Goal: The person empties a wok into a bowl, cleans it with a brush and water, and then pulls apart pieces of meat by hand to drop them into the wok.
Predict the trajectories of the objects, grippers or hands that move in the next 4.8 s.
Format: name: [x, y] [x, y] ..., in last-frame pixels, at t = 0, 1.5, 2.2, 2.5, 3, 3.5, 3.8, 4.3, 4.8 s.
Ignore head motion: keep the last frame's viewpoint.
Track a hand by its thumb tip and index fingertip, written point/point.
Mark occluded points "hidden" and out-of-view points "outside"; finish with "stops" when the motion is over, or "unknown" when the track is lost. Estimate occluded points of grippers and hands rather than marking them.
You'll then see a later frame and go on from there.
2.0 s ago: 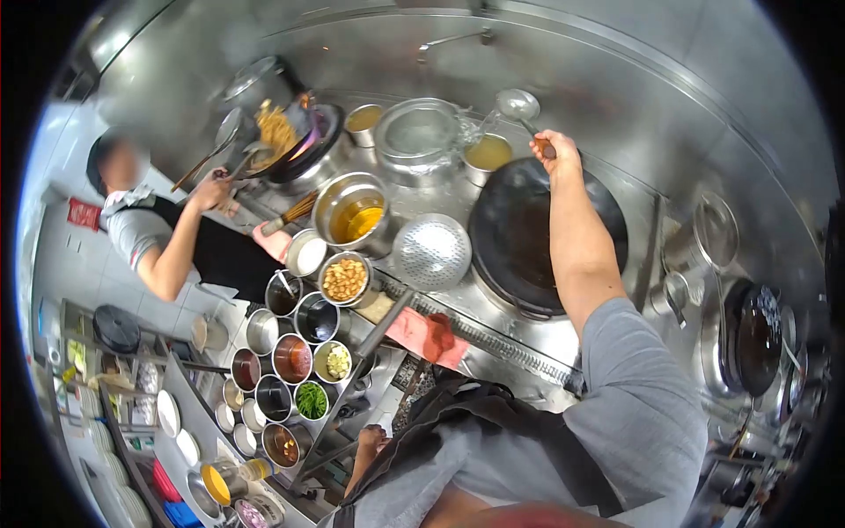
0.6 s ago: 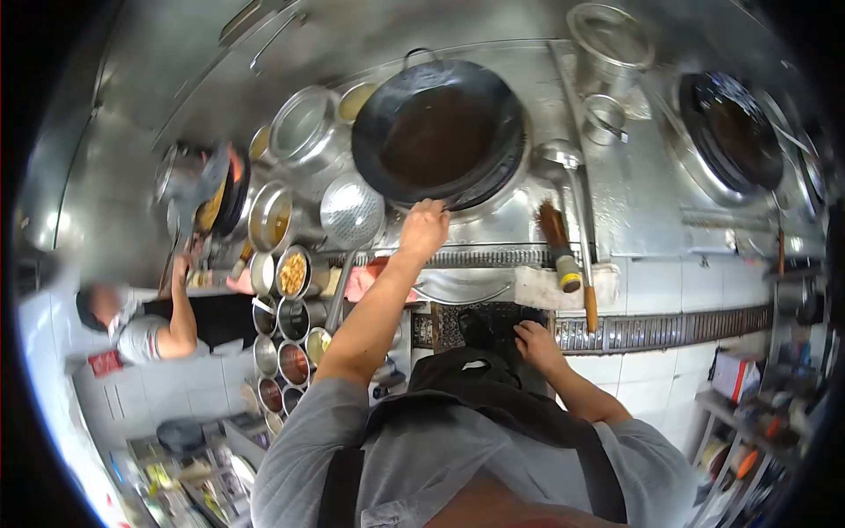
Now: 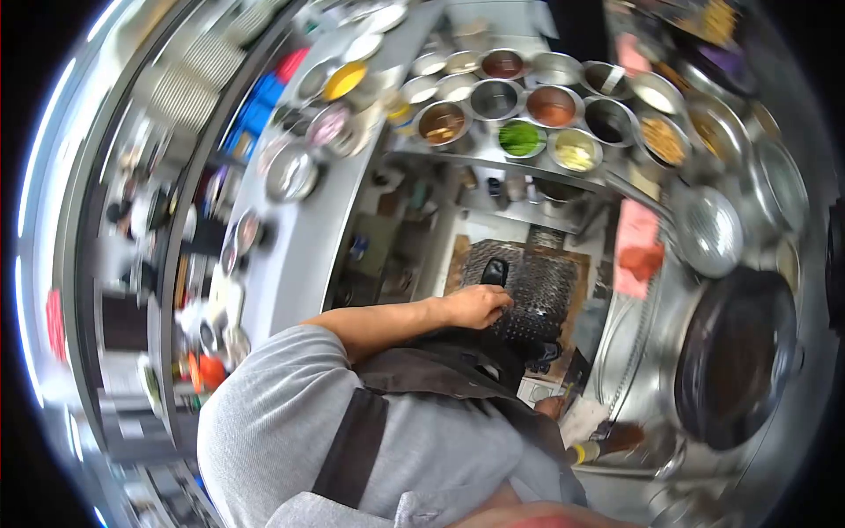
small steel bowl: [248, 232] [277, 264] [278, 273] [275, 264] [288, 272] [284, 282] [277, 276] [277, 276] hidden
clump of raw meat: hidden [309, 262] [275, 270] [285, 264] [291, 270] [276, 272] [260, 253] [371, 210] [663, 334]
left hand: [497, 315]/[510, 305] [308, 271]/[303, 253] [279, 278]/[274, 262] [280, 287]/[275, 258] [293, 272]/[290, 256] [274, 271]/[268, 267] [253, 253]/[255, 245] [333, 161]/[382, 153] [674, 334]/[686, 321]
right hand: [549, 401]/[564, 396] [313, 279]/[324, 272] [315, 271]/[323, 272] [311, 257]/[322, 259] [315, 265]/[325, 262] [299, 273]/[307, 275] [283, 278]/[297, 254] [380, 242]/[411, 208] [671, 347]/[686, 346]

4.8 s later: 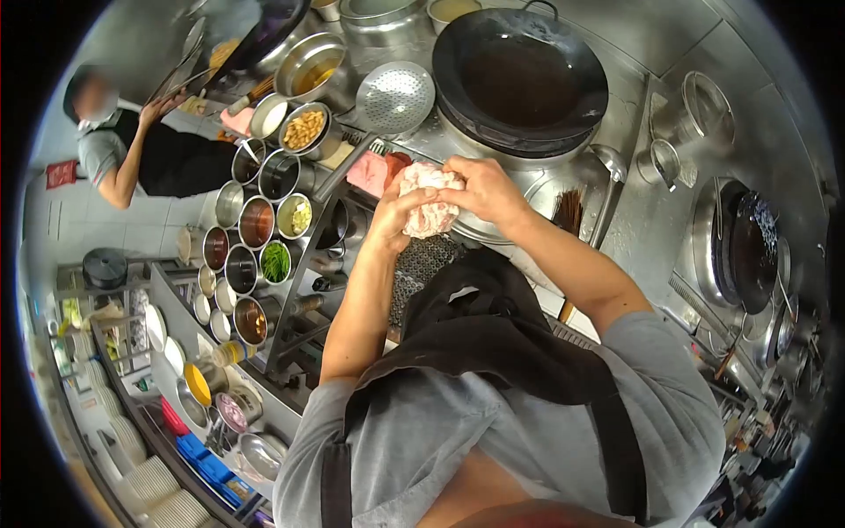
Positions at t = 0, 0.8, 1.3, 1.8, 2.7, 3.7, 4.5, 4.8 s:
clump of raw meat: [429, 199] [431, 136] [443, 149] [432, 157] [459, 152] [462, 140] [465, 152] [482, 170]
small piece of meat: hidden [494, 142] [544, 167] [541, 140] [535, 104] stops
left hand: [429, 190]/[428, 168] [430, 134]/[443, 112] [440, 142]/[452, 124] [429, 152]/[439, 133] [467, 144]/[464, 126] [465, 125]/[463, 110] [476, 144]/[479, 122] [501, 171]/[509, 145]
right hand: [441, 194]/[447, 174] [503, 138]/[500, 146] [551, 150]/[556, 162] [535, 104]/[546, 122] [489, 157]/[492, 142] [496, 167]/[495, 161] [520, 150]/[518, 149] [504, 160]/[500, 147]

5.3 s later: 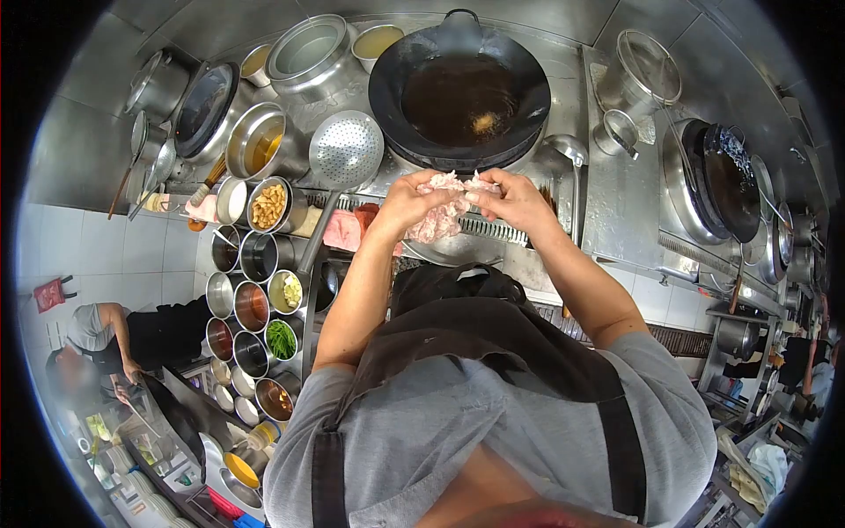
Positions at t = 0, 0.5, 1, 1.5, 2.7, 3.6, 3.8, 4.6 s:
clump of raw meat: [440, 209] [429, 210] [395, 218] [384, 216] [394, 192] [404, 202] stops
small piece of meat: [483, 189] [510, 188] [488, 139] [447, 115] stops
small piece of meat: hidden hidden hidden hidden [467, 177] [509, 178] [495, 211] [514, 160]
left hand: [450, 198]/[451, 185] [434, 192]/[435, 183] [377, 196]/[386, 186] [364, 201]/[376, 184] [371, 171]/[396, 156] [384, 179]/[401, 168] [386, 180]/[404, 169] [383, 183]/[410, 172]
right hand: [472, 193]/[474, 185] [502, 164]/[509, 179] [484, 130]/[484, 128] [447, 170]/[443, 152] [483, 187]/[476, 176] [507, 168]/[503, 159] [489, 205]/[487, 193] [513, 155]/[514, 143]

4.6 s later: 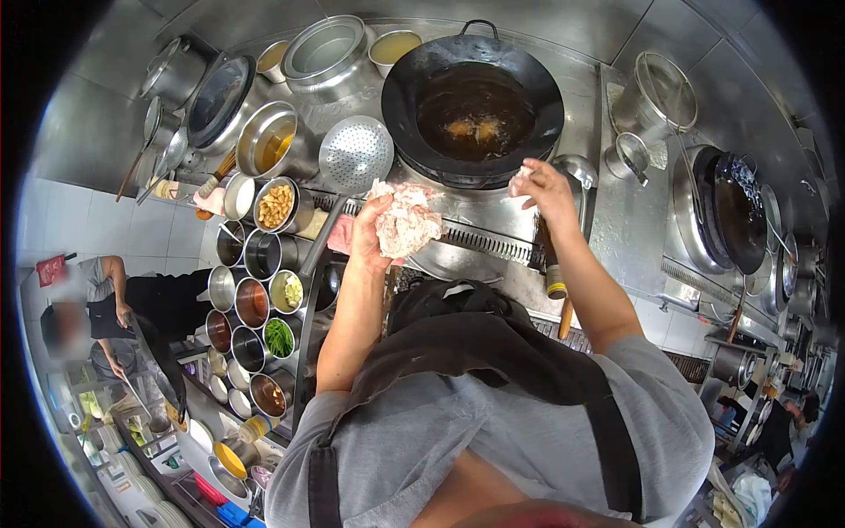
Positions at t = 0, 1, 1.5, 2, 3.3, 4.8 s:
clump of raw meat: [407, 219] [429, 225] [428, 228] [442, 228] [450, 228] [410, 227]
small piece of meat: [520, 182] [509, 124] [509, 124] [509, 124] [509, 124] hidden
small piece of meat: hidden hidden hidden hidden [471, 192] [489, 151]
left hand: [387, 199]/[414, 189] [415, 206]/[427, 191] [426, 214]/[426, 198] [456, 223]/[462, 188] [463, 215]/[468, 192] [394, 196]/[405, 189]
right hand: [520, 177]/[522, 164] [451, 217]/[456, 183] [452, 217]/[454, 202] [462, 206]/[467, 200] [465, 196]/[461, 194] [489, 142]/[488, 141]

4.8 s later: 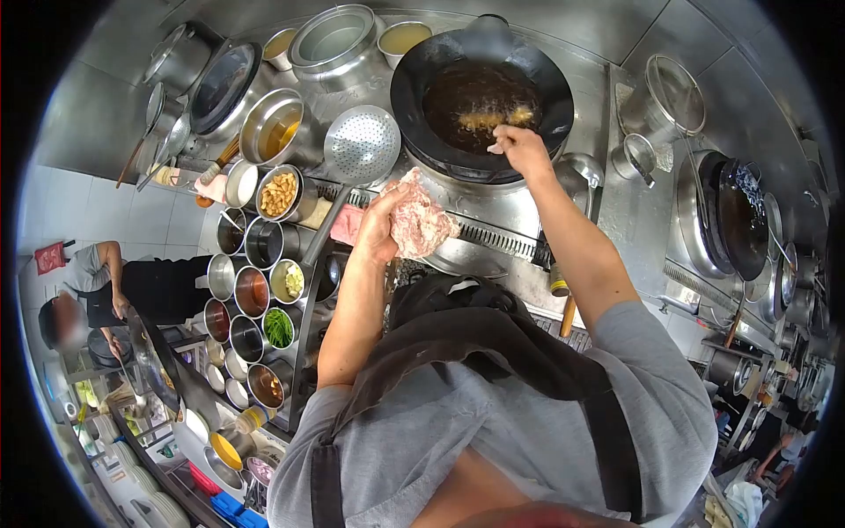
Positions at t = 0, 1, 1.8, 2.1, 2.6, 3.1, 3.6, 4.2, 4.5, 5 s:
clump of raw meat: [419, 219] [438, 216] [423, 205] [418, 199] [418, 200] [390, 204] [391, 206] [426, 205] [424, 206] [403, 199]
small piece of meat: [499, 145] [484, 137] hidden hidden hidden hidden hidden hidden hidden hidden
small piece of meat: hidden hidden [511, 180] [528, 186] [526, 212] [510, 173] [506, 136] hidden hidden hidden
small piece of meat: hidden hidden hidden hidden hidden hidden hidden hidden [470, 206] [508, 189]
left hand: [404, 187]/[414, 180] [436, 186]/[440, 180] [415, 169]/[422, 167] [402, 165]/[410, 159] [397, 167]/[408, 160] [354, 172]/[384, 160] [356, 176]/[382, 164] [402, 173]/[411, 166] [401, 175]/[408, 168] [378, 169]/[391, 161]
right hand: [499, 136]/[498, 136] [458, 200]/[457, 190] [503, 177]/[501, 175] [527, 178]/[527, 178] [526, 192]/[522, 203] [512, 156]/[507, 165] [532, 131]/[532, 120] [450, 225]/[448, 197] [464, 213]/[460, 204] [519, 175]/[511, 180]

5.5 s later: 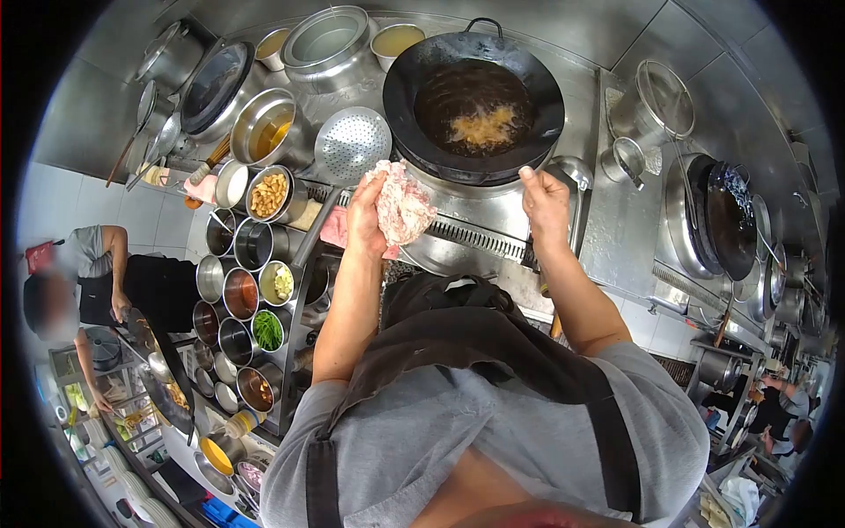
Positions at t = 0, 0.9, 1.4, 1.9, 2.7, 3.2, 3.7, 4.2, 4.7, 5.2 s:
clump of raw meat: [403, 206] [366, 229] [423, 214] [434, 222] [443, 224] [429, 216] [451, 226] [444, 217] [417, 214] [409, 216]
small piece of meat: [527, 174] [438, 107] stops
small piece of meat: hidden hidden hidden hidden hidden [487, 189] [477, 184] [483, 189] [520, 194] [528, 154]
left hand: [383, 174]/[394, 168] [348, 205]/[361, 196] [415, 201]/[421, 176] [430, 202]/[433, 185] [452, 199]/[460, 191] [430, 180]/[438, 177] [465, 200]/[468, 186] [453, 195]/[459, 183] [415, 182]/[419, 175] [402, 190]/[405, 182]
right hand: [522, 169]/[534, 195] [462, 122]/[461, 100] [436, 206]/[435, 168] [469, 205]/[465, 201] [463, 211]/[465, 183] [490, 194]/[486, 196] [472, 190]/[471, 191] [481, 194]/[473, 193] [525, 172]/[520, 179] [524, 150]/[531, 175]

